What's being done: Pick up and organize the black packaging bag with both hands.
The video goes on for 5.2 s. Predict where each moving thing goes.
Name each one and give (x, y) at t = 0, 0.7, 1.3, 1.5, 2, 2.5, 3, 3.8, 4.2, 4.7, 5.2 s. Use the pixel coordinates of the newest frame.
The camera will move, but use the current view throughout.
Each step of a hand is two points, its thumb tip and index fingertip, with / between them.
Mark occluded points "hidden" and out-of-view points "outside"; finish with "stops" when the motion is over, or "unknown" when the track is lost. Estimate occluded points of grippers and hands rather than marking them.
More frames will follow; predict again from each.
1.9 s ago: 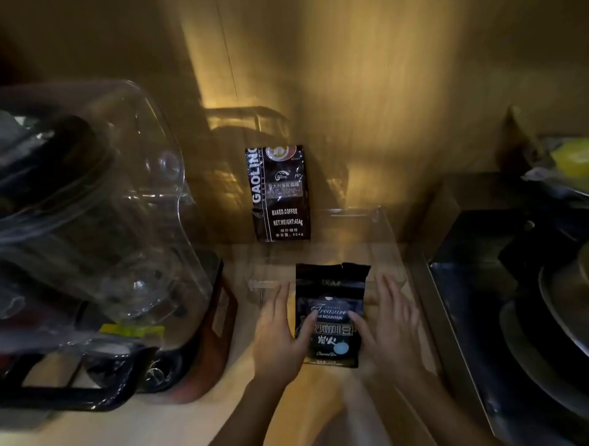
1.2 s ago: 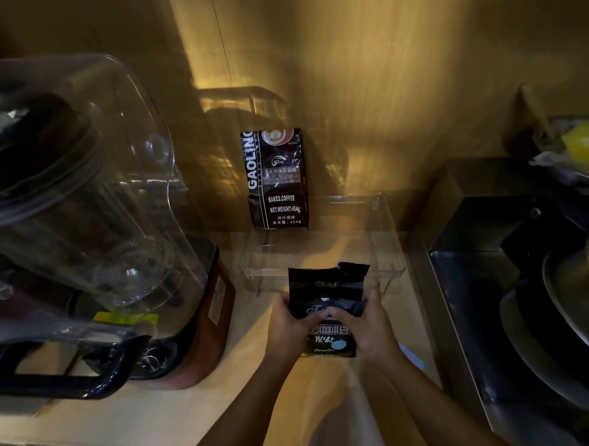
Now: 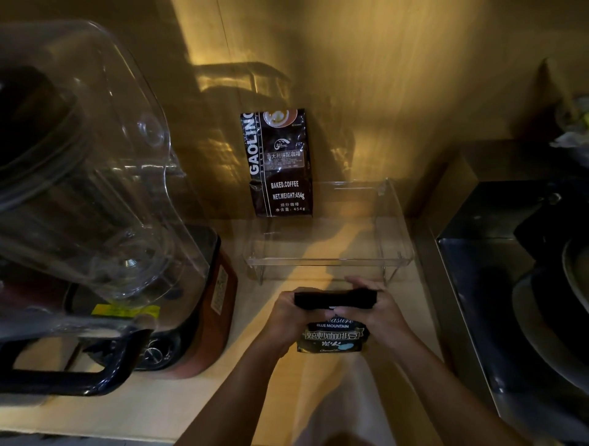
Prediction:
black Treasure Blue Mountain coffee bag: (333, 322) (331, 312) (330, 314) (329, 313) (336, 322) (332, 309) (333, 313) (333, 319) (344, 329) stops
left hand: (333, 316)/(328, 297) (311, 297)/(320, 300) (312, 294)/(322, 298) (307, 287)/(322, 291) (329, 316)/(332, 308) (304, 293)/(286, 281) (322, 307)/(328, 287) (319, 301)/(322, 292) (340, 304)/(340, 300) (356, 301)/(356, 298) (358, 299)/(359, 302)
right hand: (335, 315)/(340, 285) (347, 299)/(337, 293) (344, 302)/(335, 293) (354, 296)/(341, 294) (339, 319)/(343, 308) (362, 300)/(366, 297) (361, 308)/(362, 285) (364, 311)/(359, 304) (361, 306)/(363, 297) (362, 302)/(363, 305) (363, 301)/(364, 305)

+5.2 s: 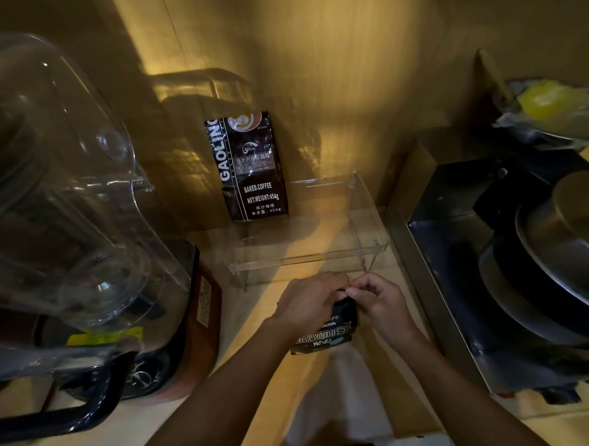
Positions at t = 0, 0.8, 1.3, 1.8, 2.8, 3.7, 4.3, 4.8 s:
black Treasure Blue Mountain coffee bag: (331, 324) (328, 323) (324, 321) (325, 317) (321, 315) (315, 318) (314, 314) (317, 307)
left hand: (343, 289)/(344, 291) (338, 287)/(326, 295) (318, 291)/(312, 295) (300, 286)/(303, 289) (302, 293)/(299, 294) (277, 290)/(279, 294) (272, 295)/(279, 300) (296, 288)/(291, 284)
right hand: (347, 291)/(349, 294) (346, 286)/(347, 290) (346, 285)/(347, 290) (355, 282)/(355, 287) (337, 292)/(338, 288) (294, 303)/(289, 295) (331, 279)/(325, 282) (340, 274)/(344, 282)

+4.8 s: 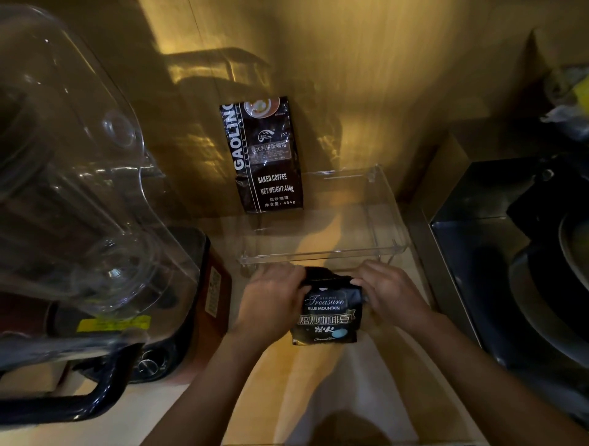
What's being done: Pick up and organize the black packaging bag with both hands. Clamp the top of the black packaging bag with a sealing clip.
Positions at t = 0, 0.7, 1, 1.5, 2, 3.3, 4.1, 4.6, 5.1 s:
black Treasure Blue Mountain coffee bag: (328, 308) (326, 311) (326, 313) (335, 318) (336, 319) stops
light blue sealing clip: (393, 319) (393, 319) (393, 319) (393, 319) (391, 313) (374, 307) (380, 315) (392, 305) (391, 303)
left hand: (306, 287)/(302, 282) (290, 283)/(294, 284) (294, 283)/(284, 290) (343, 280)/(347, 278) (340, 284)/(350, 283) (351, 279)/(347, 282) (343, 281)/(340, 283) (330, 290)/(336, 286) (338, 285)/(343, 289)
right hand: (353, 275)/(358, 283) (349, 277)/(360, 283) (356, 270)/(361, 285) (371, 281)/(371, 278) (401, 323)/(399, 317) (365, 307)/(370, 300) (376, 316)/(375, 317) (386, 308)/(385, 300) (382, 304)/(379, 285)

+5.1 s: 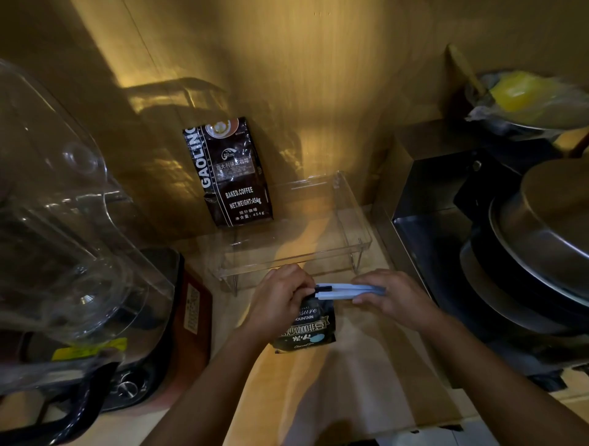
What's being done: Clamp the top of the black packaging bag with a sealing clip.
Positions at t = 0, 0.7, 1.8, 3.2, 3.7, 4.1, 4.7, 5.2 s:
light blue sealing clip: (350, 292) (326, 289) (316, 294) (305, 297) stops
left hand: (309, 286)/(313, 288) (318, 291)/(317, 288) (317, 284)/(320, 288) (307, 300)/(306, 283) (306, 295)/(303, 283) stops
right hand: (353, 298)/(349, 281) (331, 295)/(325, 280) (323, 298)/(323, 288) stops

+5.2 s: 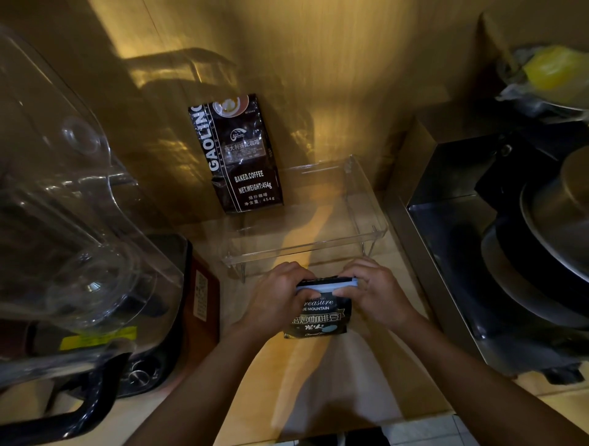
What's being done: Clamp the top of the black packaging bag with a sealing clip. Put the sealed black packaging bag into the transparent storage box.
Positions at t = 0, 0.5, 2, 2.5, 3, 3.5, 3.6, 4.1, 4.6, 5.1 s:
black Treasure Blue Mountain coffee bag: (319, 310) (322, 309) (314, 307) (316, 309) (317, 307) (318, 308) (318, 308) (319, 306) (327, 303) (327, 301)
light blue sealing clip: (316, 287) (319, 288) (309, 288) (311, 288) (317, 285) (328, 285) (328, 283) (326, 282) stops
left hand: (317, 283)/(316, 273) (311, 292)/(313, 282) (296, 288)/(294, 279) (302, 291)/(298, 283) (298, 290)/(291, 284) (307, 291)/(304, 285) (308, 290)/(303, 284) (306, 290)/(300, 283) (302, 294)/(297, 278) (320, 335)/(305, 282)
right hand: (336, 288)/(337, 280) (329, 288)/(335, 283) (334, 295)/(332, 282) (323, 302)/(321, 284) (325, 293)/(323, 278) (325, 298)/(318, 287) (324, 293)/(319, 286) (314, 286)/(311, 280) (339, 298)/(333, 255) (340, 332)/(344, 281)

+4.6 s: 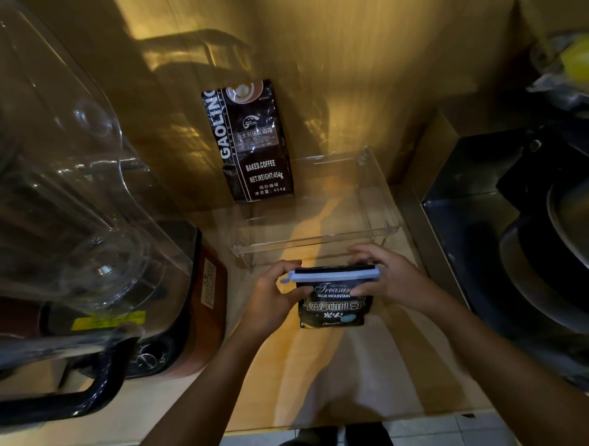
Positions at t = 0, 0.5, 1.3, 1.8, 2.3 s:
black Treasure Blue Mountain coffee bag: (335, 297) (335, 295) (353, 189) (348, 169) (345, 150)
light blue sealing clip: (331, 275) (332, 274) (352, 144) (344, 132) (342, 116)
left hand: (310, 287)/(305, 271) (326, 329)/(314, 275) (335, 224)/(303, 154) (335, 196)/(314, 163) (322, 185)/(311, 143)
right hand: (347, 293)/(343, 250) (347, 326)/(353, 276) (357, 227)/(386, 164) (353, 196)/(369, 154) (356, 186)/(368, 149)

